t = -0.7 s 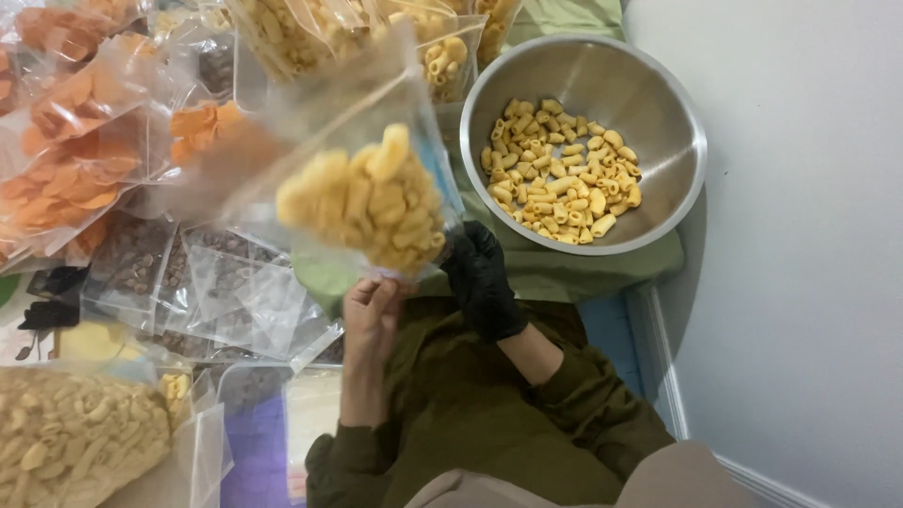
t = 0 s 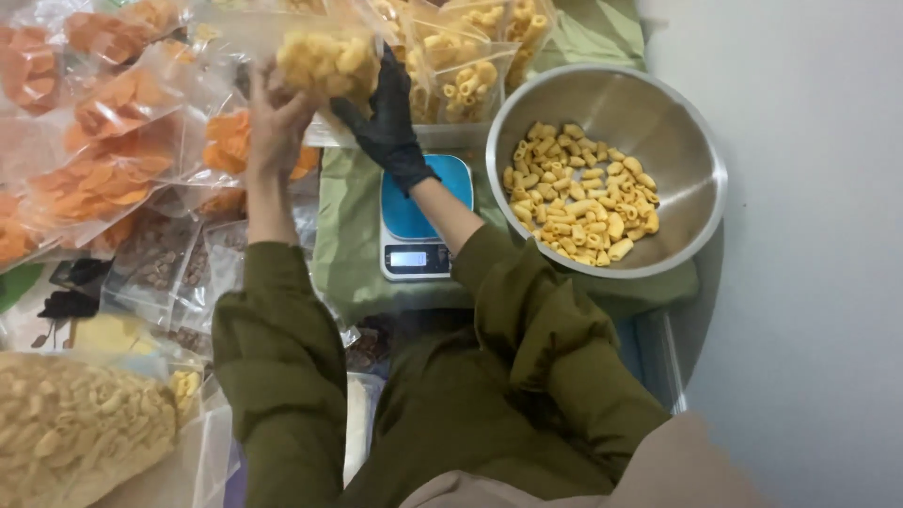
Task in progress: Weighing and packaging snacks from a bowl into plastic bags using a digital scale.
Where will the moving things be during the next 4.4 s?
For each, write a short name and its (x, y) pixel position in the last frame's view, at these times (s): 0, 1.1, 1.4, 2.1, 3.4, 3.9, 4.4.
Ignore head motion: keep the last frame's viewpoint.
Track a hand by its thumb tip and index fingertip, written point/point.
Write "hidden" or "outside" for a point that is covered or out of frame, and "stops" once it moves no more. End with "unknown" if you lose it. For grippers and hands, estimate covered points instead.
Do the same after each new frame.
clear bag filled with yellow snacks: (325, 61) (349, 83) stops
empty clear plastic zip bag: (264, 266) (264, 266) (224, 260) (240, 307) (444, 202) (438, 209) (436, 216)
left hand: (317, 96)/(286, 53) (253, 278)/(253, 274) (272, 273)/(266, 280) (240, 301)/(235, 310) (466, 279)/(452, 257) (463, 286)/(441, 263) (457, 290)/(442, 266)
right hand: (333, 96)/(380, 40) (317, 288)/(305, 278) (313, 339)/(296, 313) (328, 381)/(306, 359) (468, 236)/(470, 231) (483, 260)/(469, 256) (468, 268)/(460, 267)

